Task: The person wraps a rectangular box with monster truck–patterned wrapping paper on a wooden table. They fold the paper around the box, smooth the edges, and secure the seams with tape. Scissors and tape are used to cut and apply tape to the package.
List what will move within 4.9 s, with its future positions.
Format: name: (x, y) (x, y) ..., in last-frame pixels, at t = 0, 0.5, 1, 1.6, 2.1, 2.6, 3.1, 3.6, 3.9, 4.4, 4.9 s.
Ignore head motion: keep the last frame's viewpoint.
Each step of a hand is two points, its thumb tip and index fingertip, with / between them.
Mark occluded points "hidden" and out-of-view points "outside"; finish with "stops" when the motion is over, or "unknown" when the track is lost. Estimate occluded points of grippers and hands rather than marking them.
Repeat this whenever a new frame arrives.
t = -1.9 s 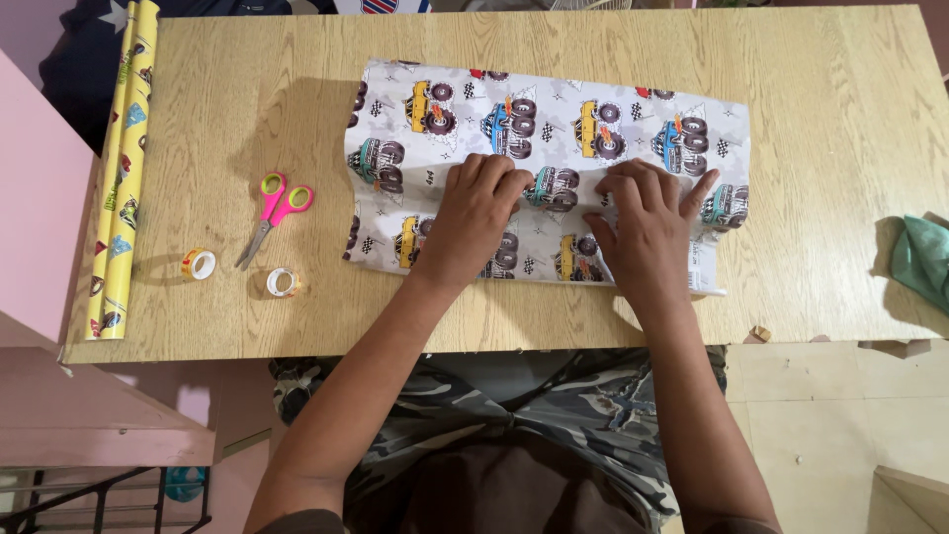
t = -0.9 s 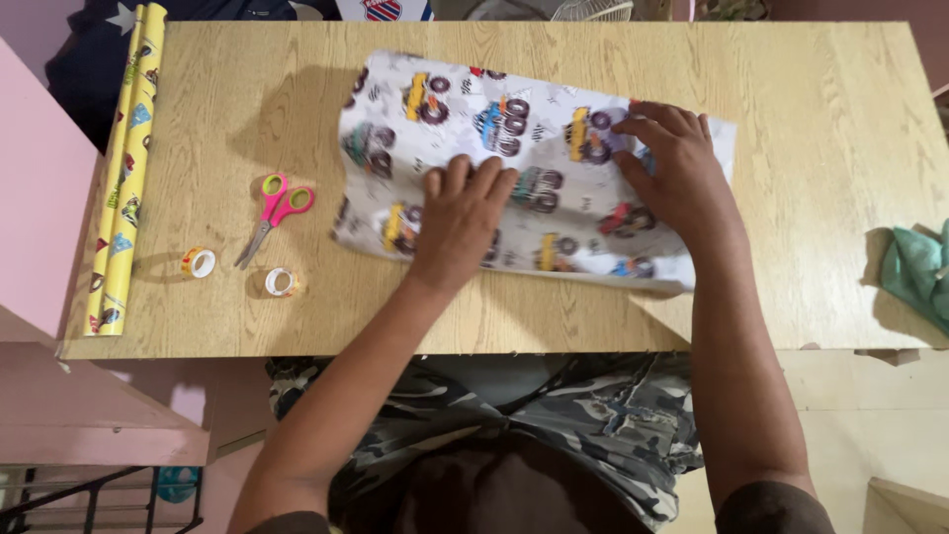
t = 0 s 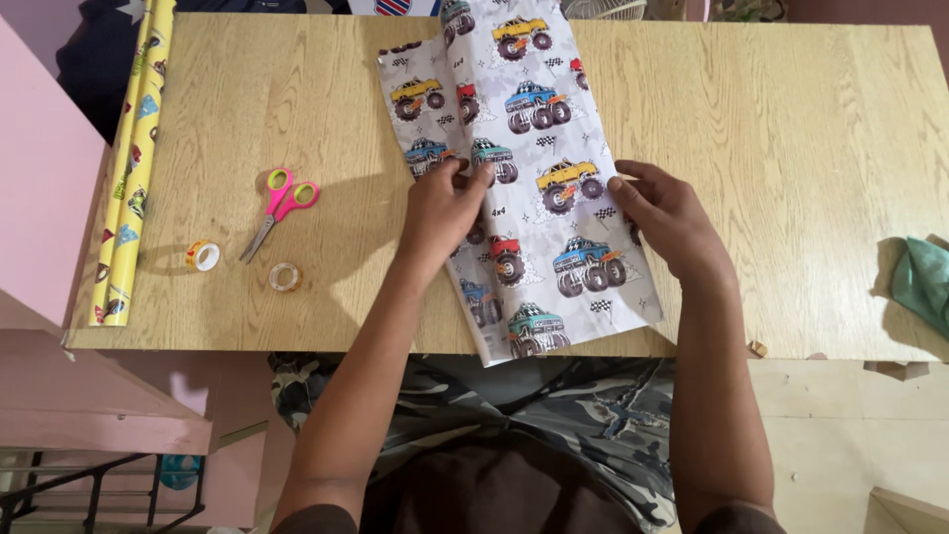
box in monster truck wrapping paper: (526, 181) (534, 174) (510, 182) (509, 194) (491, 192) (476, 197) (479, 192) (490, 196) (507, 197) (478, 193) (463, 194)
left hand: (488, 171)/(480, 203) (481, 162)/(473, 138) (455, 184)/(448, 154) (439, 190)/(452, 166) (425, 195)/(422, 166) (432, 204)/(413, 167) (420, 202)/(419, 172) (439, 215)/(428, 172) (453, 221)/(445, 177) (439, 230)/(427, 189) (508, 268)/(464, 208)
right hand: (612, 185)/(608, 176) (594, 201)/(592, 177) (615, 195)/(585, 169) (538, 245)/(523, 239) (538, 222)/(519, 213) (550, 218)/(544, 195) (543, 220)/(547, 185) (551, 233)/(557, 194) (566, 231)/(574, 189) (531, 229)/(546, 186) (530, 230)/(525, 192)

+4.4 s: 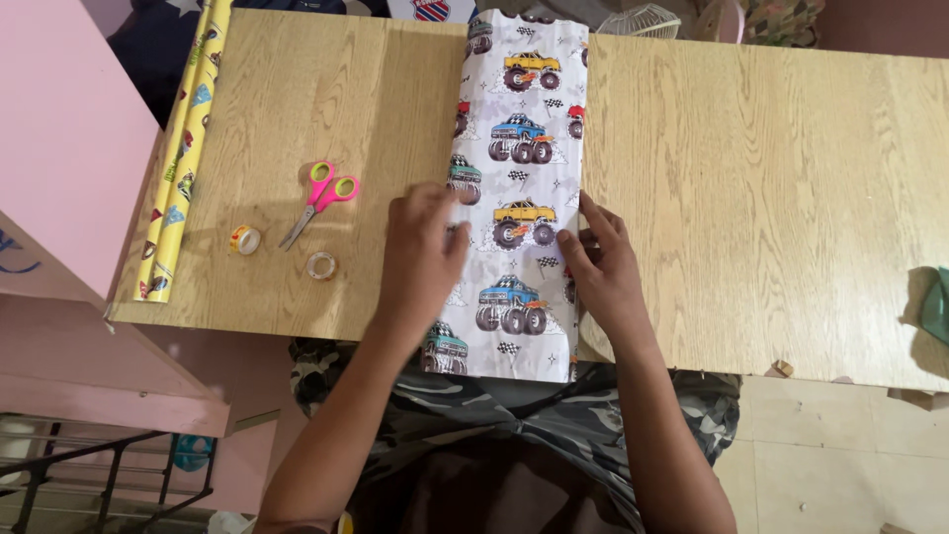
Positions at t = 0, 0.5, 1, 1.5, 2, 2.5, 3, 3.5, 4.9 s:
box in monster truck wrapping paper: (513, 193) (499, 193) (465, 185) (421, 192) (415, 196) (474, 203) (510, 216) (547, 209) (573, 220)
left hand: (472, 226)/(465, 185) (539, 267)/(501, 206) (498, 245)/(454, 186) (391, 208)/(382, 155) (389, 209)/(383, 160) (415, 235)/(443, 195) (480, 283)/(477, 231) (535, 300)/(526, 289) (545, 272)/(535, 214)
right hand: (562, 232)/(579, 191) (562, 232)/(558, 195) (533, 238)/(527, 200) (481, 230)/(494, 200) (457, 222)/(456, 229) (515, 216)/(521, 210) (540, 246)/(542, 229) (569, 276)/(583, 229) (614, 279)/(613, 223)

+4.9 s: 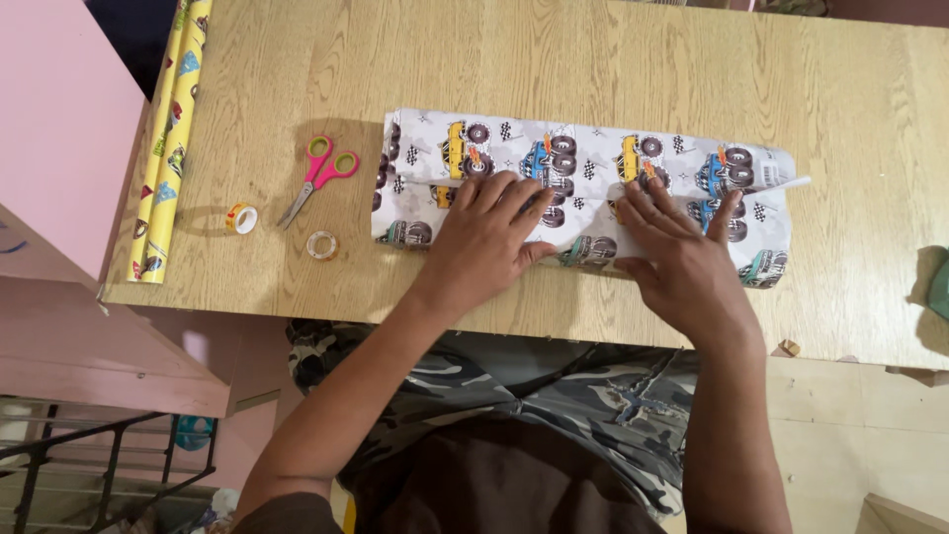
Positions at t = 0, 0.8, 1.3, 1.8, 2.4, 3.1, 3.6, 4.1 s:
left hand: (551, 253)/(542, 193) (550, 250)/(534, 189) (555, 247)/(534, 196) (550, 175)/(550, 122) (546, 173)/(498, 117) (542, 191)/(554, 176) (555, 193)/(562, 171) (482, 234)/(494, 197)
right hand: (622, 260)/(622, 202) (617, 268)/(669, 207) (572, 174)/(573, 130) (567, 179)/(575, 130) (650, 181)/(669, 144) (652, 182)/(663, 158) (598, 193)/(595, 172) (541, 211)/(525, 192)

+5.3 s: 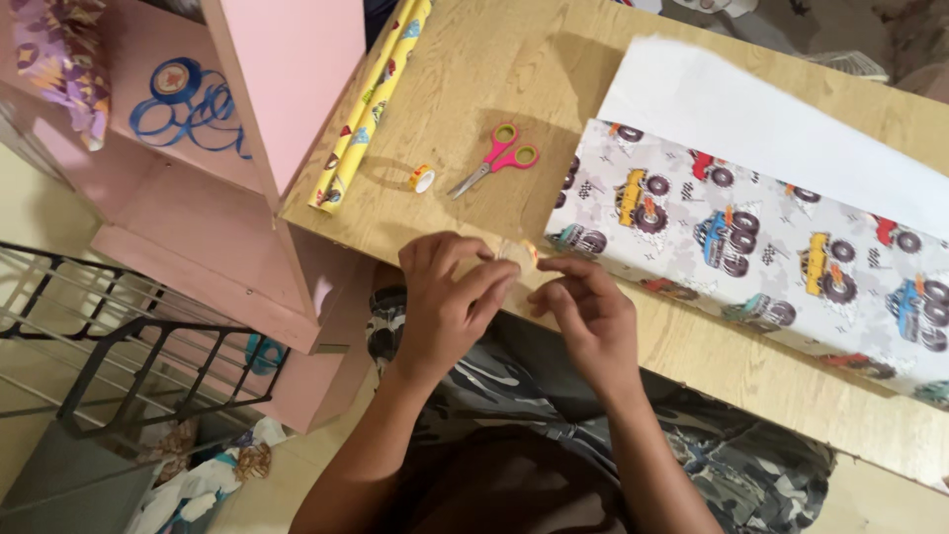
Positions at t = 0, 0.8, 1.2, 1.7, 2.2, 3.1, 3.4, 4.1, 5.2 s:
small clear tape roll: (519, 257) (588, 342) (585, 334) (576, 318) (514, 293) (439, 278) (415, 271) (473, 288) (657, 350)
pink-handled scissors: (494, 160) (494, 160) (494, 160) (494, 160) (494, 160) (490, 183) (488, 186) (638, 203) (724, 383)
left hand: (510, 279)/(511, 268) (564, 333)/(592, 306) (571, 329)/(575, 322) (553, 300)/(559, 295) (524, 314)/(506, 251) (444, 266)/(444, 210) (420, 251)/(417, 198) (481, 266)/(482, 206) (674, 350)/(725, 307)
right hand: (551, 289)/(546, 265) (607, 339)/(592, 325) (600, 327)/(581, 326) (599, 320)/(577, 331) (566, 301)/(537, 304) (509, 186)/(484, 166) (514, 197)/(489, 174) (628, 260)/(621, 222) (750, 454)/(711, 414)

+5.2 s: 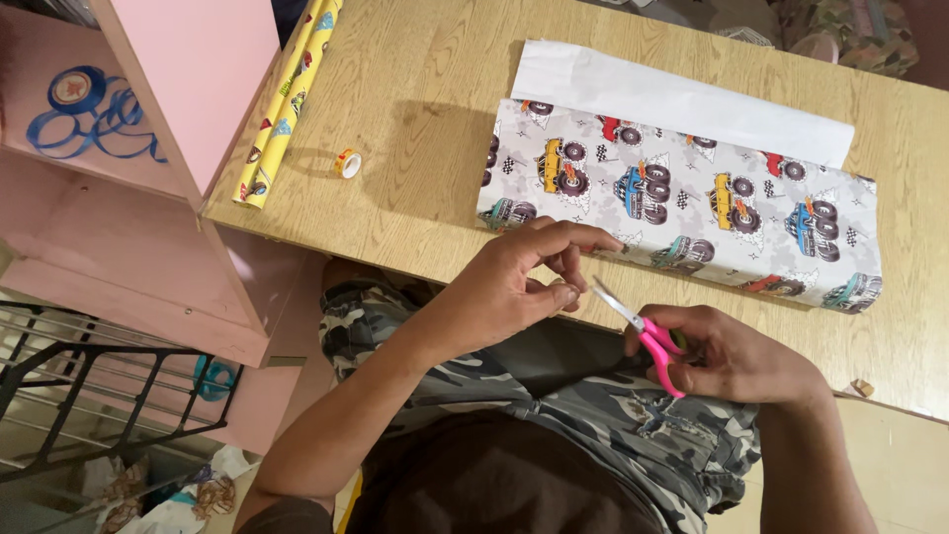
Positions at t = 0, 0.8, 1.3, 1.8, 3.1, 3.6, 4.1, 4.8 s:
box in monster truck wrapping paper: (682, 185) (682, 185) (682, 185) (682, 185) (682, 185) (682, 185) (664, 196) (643, 198)
small clear tape roll: (569, 300) (544, 291) (529, 285) (438, 254) (521, 279) hidden hidden hidden
pink-handled scissors: (645, 329) (635, 327) (619, 332) (524, 280) (540, 264) stops
left hand: (583, 295)/(618, 246) (586, 301)/(624, 257) (546, 267)/(568, 212) (451, 224)/(443, 144) (540, 246)/(557, 176) (600, 199)/(640, 141) (659, 72)/(679, 44) (657, 81)/(659, 57)
right hand: (669, 388)/(635, 360) (652, 378)/(614, 347) (645, 379)/(632, 358) (545, 303)/(541, 285) (561, 214)/(559, 204) (648, 191)/(641, 191) (753, 108)/(759, 71) (729, 103)/(745, 38)

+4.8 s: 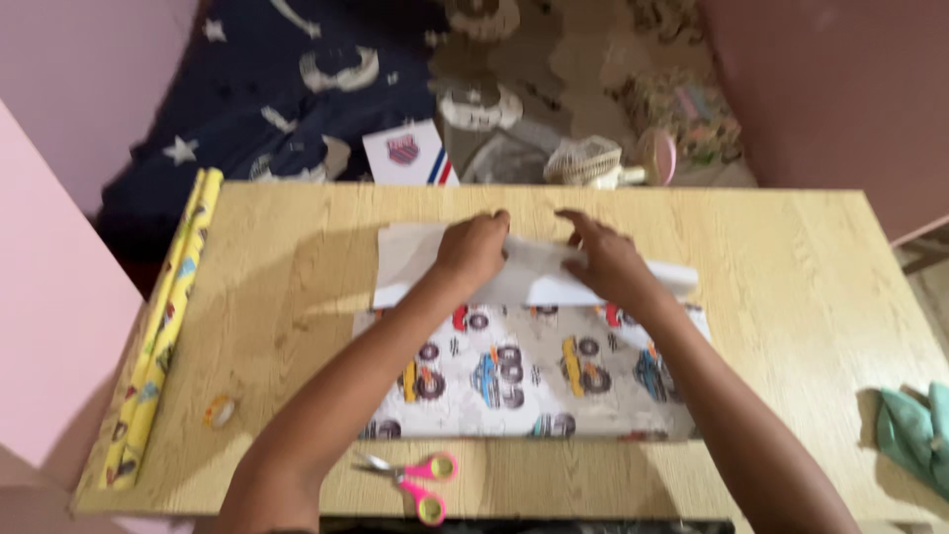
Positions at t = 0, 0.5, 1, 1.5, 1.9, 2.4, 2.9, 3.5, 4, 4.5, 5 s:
box in monster truck wrapping paper: (531, 349) (548, 388) stops
left hand: (503, 253)/(498, 233) (509, 356)/(515, 341) (506, 410)/(514, 396) (546, 433)/(528, 397) (529, 434)/(532, 396) (541, 433)/(546, 372) (544, 433)/(545, 389) (526, 438)/(542, 395) (533, 436)/(536, 386) (539, 440)/(532, 398) (541, 444)/(534, 393)
right hand: (565, 269)/(559, 214) (586, 353)/(588, 308) (600, 403)/(605, 363) (597, 402)/(598, 373) (592, 421)/(555, 405) (583, 426)/(548, 403) (583, 426)/(549, 404) (594, 426)/(547, 420) (607, 449)/(559, 448) (585, 429)/(560, 394) (588, 441)/(548, 415)

